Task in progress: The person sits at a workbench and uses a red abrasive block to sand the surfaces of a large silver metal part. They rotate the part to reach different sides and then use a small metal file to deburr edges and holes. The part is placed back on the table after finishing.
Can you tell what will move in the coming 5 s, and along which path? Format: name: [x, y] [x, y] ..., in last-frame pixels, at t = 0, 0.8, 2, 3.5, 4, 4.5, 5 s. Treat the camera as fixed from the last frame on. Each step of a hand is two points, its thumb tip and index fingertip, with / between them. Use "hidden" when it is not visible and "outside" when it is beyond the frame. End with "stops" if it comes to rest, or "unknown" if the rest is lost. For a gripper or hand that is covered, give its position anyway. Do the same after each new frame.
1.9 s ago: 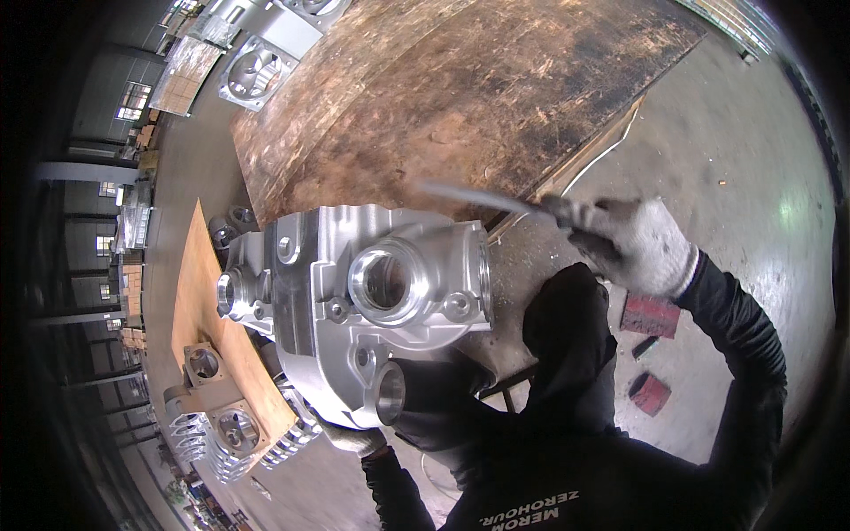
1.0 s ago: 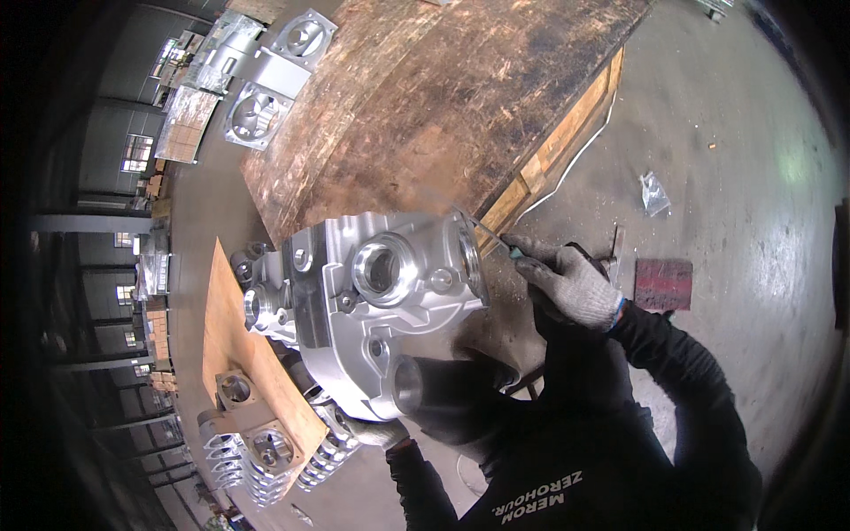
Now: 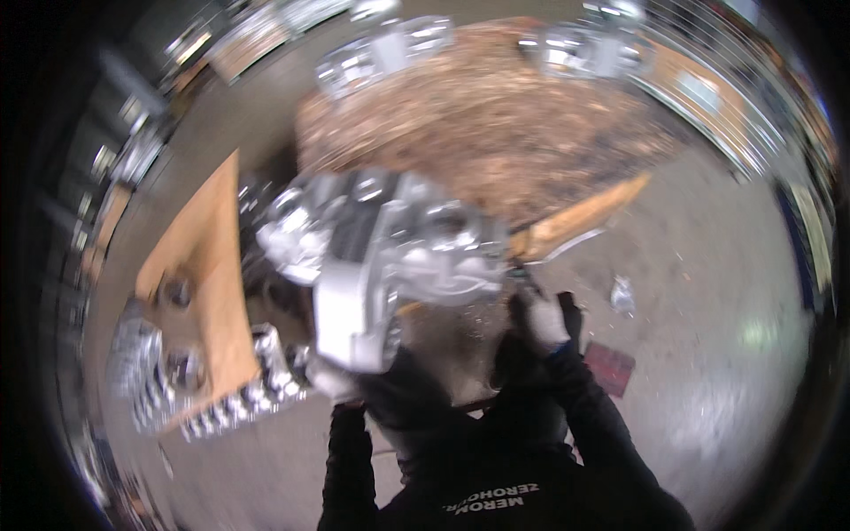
large silver metal housing: [372, 259] [398, 245] [392, 267] [387, 296] [398, 293] [407, 263] [405, 267]
metal file with green-black handle: [521, 272] [340, 177] [252, 241] [276, 283] [253, 275] [324, 149] [539, 150]
left hand: [312, 337]/[316, 330] [368, 344]/[378, 350] [396, 361]/[399, 364] [392, 348]/[400, 356] [395, 356]/[394, 356] [397, 373]/[391, 371] [355, 372]/[381, 370]
right hand: [513, 299]/[509, 298] [375, 186]/[359, 169] [262, 239]/[268, 237] [298, 293]/[295, 286] [273, 271]/[257, 260] [364, 142]/[345, 129] [554, 195]/[556, 180]

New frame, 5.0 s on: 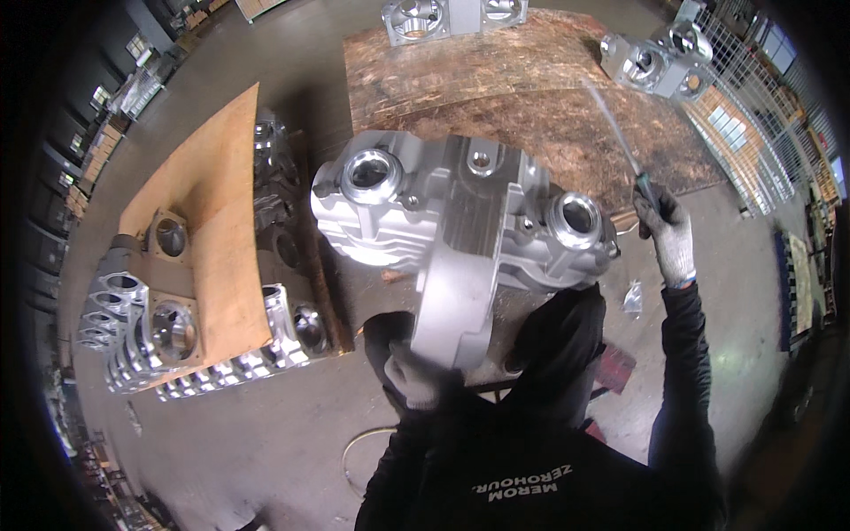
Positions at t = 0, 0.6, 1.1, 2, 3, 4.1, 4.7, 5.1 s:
large silver metal housing: [462, 239] [489, 232] [485, 141] [477, 153] [514, 179] stops
metal file with green-black handle: [630, 157] [653, 222] [643, 143] [652, 191] [465, 318] [500, 311] [503, 292] [503, 280]
left hand: [394, 352]/[418, 349] [417, 330]/[395, 300] [402, 46]/[398, 31] [289, 150]/[320, 138] [425, 257]/[448, 270] [471, 244]/[493, 265] [476, 221]/[492, 236] [466, 240]/[483, 255]
right hand: [637, 202]/[636, 187] [640, 260]/[636, 246] [617, 161]/[604, 168] [610, 203]/[613, 206] [479, 351]/[472, 327] [511, 356]/[508, 313] [514, 336]/[505, 296] [540, 304]/[528, 275]

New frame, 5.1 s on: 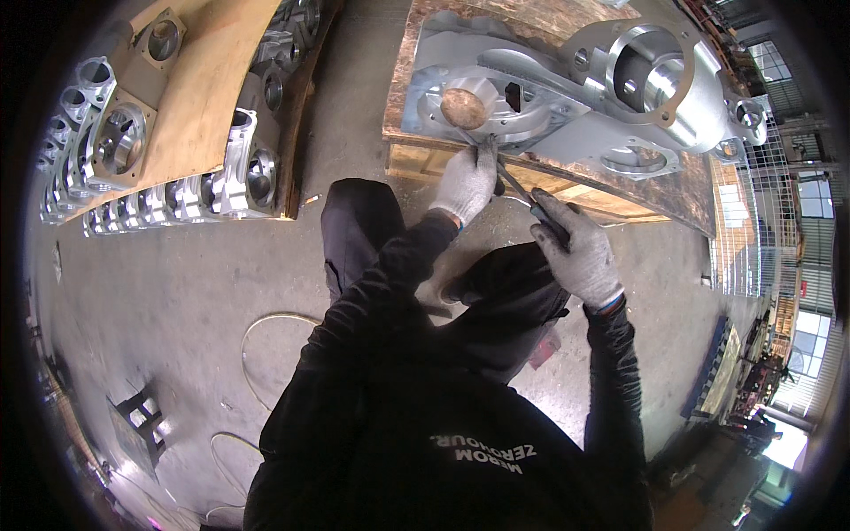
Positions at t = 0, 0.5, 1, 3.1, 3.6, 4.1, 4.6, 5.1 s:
large silver metal housing: [571, 106] [571, 106] [571, 106] hidden hidden hidden [547, 80] [562, 76]
metal file with green-black handle: [518, 189] [530, 166] [532, 158] [452, 118] [465, 114] [458, 126] [465, 116] [461, 139]
right hand: [544, 229]/[545, 195] [558, 194]/[549, 172] [564, 182]/[557, 162] [440, 150]/[438, 141] [467, 145]/[448, 151] [484, 150]/[472, 168] [475, 146]/[458, 151] [477, 170]/[462, 190]

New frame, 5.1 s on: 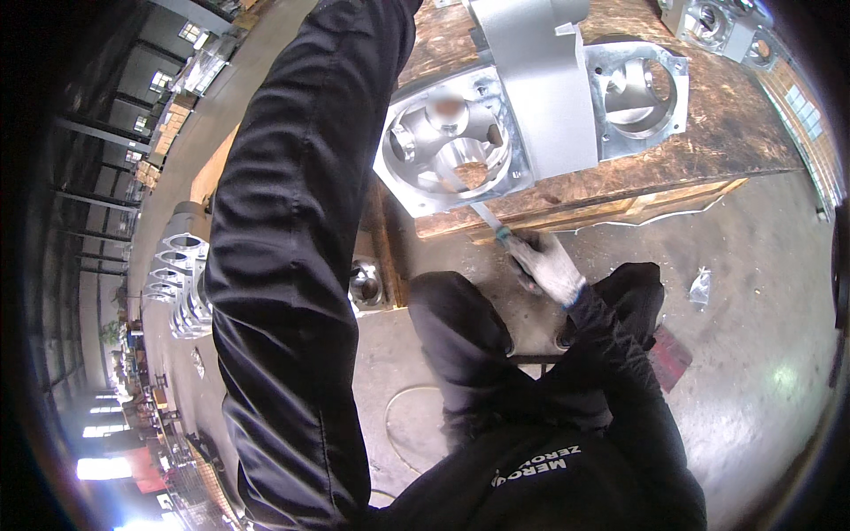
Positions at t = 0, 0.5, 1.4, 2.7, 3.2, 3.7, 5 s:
large silver metal housing: [538, 106] [586, 123] [557, 144] [540, 87] [535, 108] [540, 100] [540, 98]
metal file with green-black handle: [485, 215] [752, 191] [737, 150] hidden [725, 75] [713, 162] [711, 148]
left hand: outside outside [375, 203]/[399, 181] [387, 89]/[397, 110] [426, 105]/[414, 85] [443, 131]/[440, 124] [441, 133]/[438, 128]
right hand: [507, 238]/[507, 258] [694, 203]/[704, 203] [708, 161]/[704, 162] [656, 42]/[664, 51] [715, 105]/[712, 97] [732, 208]/[728, 184] [733, 200]/[727, 177]

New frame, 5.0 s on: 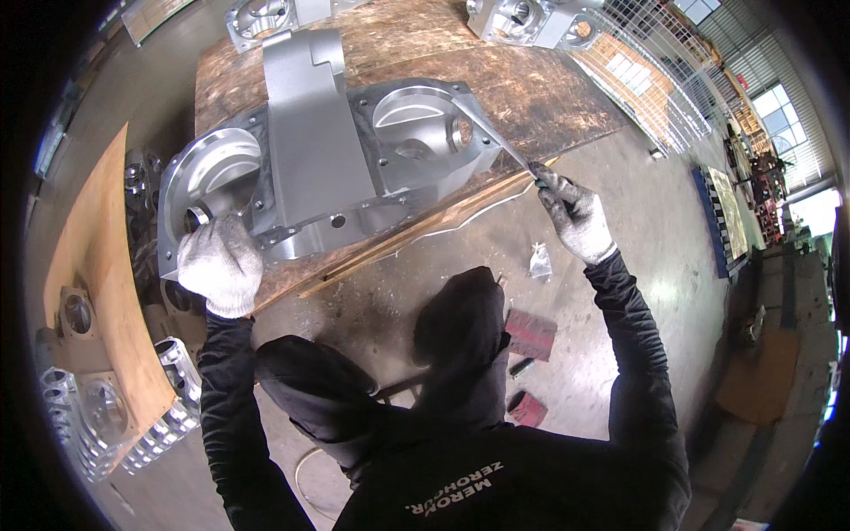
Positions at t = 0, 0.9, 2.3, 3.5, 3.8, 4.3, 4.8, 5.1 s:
large silver metal housing: [323, 159] [311, 173] [280, 181] [281, 189] [276, 185] [271, 212] [265, 206] [260, 208]
metal file with green-black handle: [515, 155] [505, 111] hidden hidden [292, 114] [229, 133] [209, 140] [184, 156]
left hand: [232, 223]/[230, 216] [242, 218]/[236, 209] [251, 206]/[246, 210] [272, 216]/[259, 202] [278, 201]/[264, 205] stops
right hand: [546, 198]/[537, 178] [533, 142]/[524, 119] [406, 138]/[419, 123] [286, 132]/[286, 121] [313, 138]/[310, 115] [271, 163]/[264, 146] [236, 154]/[236, 135] [220, 155]/[204, 140]

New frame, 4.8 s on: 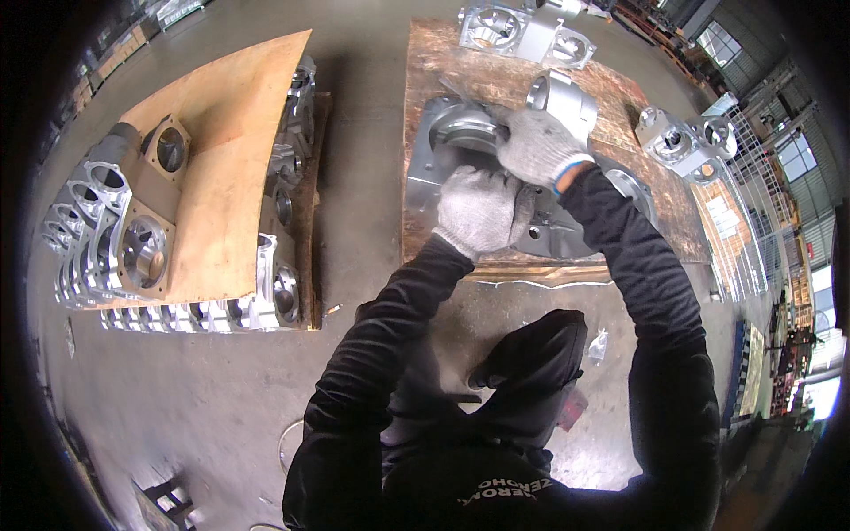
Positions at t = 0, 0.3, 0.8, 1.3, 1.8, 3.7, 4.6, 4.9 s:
large silver metal housing: [538, 192] [534, 192] [494, 143] [523, 217] [557, 195] [591, 214] stops
metal file with green-black handle: [478, 106] [479, 105] [439, 173] [432, 162] [517, 203] [544, 298] [548, 270] [552, 280]
left hand: [530, 194]/[511, 187] [527, 193]/[506, 188] [525, 201]/[508, 189] [514, 198]/[498, 187] [433, 215]/[374, 174] [488, 209]/[477, 179] [489, 213]/[466, 203] [493, 216]/[468, 202]
right hand: [503, 135]/[496, 119] [522, 133]/[502, 108] [514, 174]/[485, 159] [487, 171]/[463, 146] [551, 255]/[549, 219] [544, 346]/[551, 318] [540, 313]/[550, 280] [543, 324]/[554, 290]

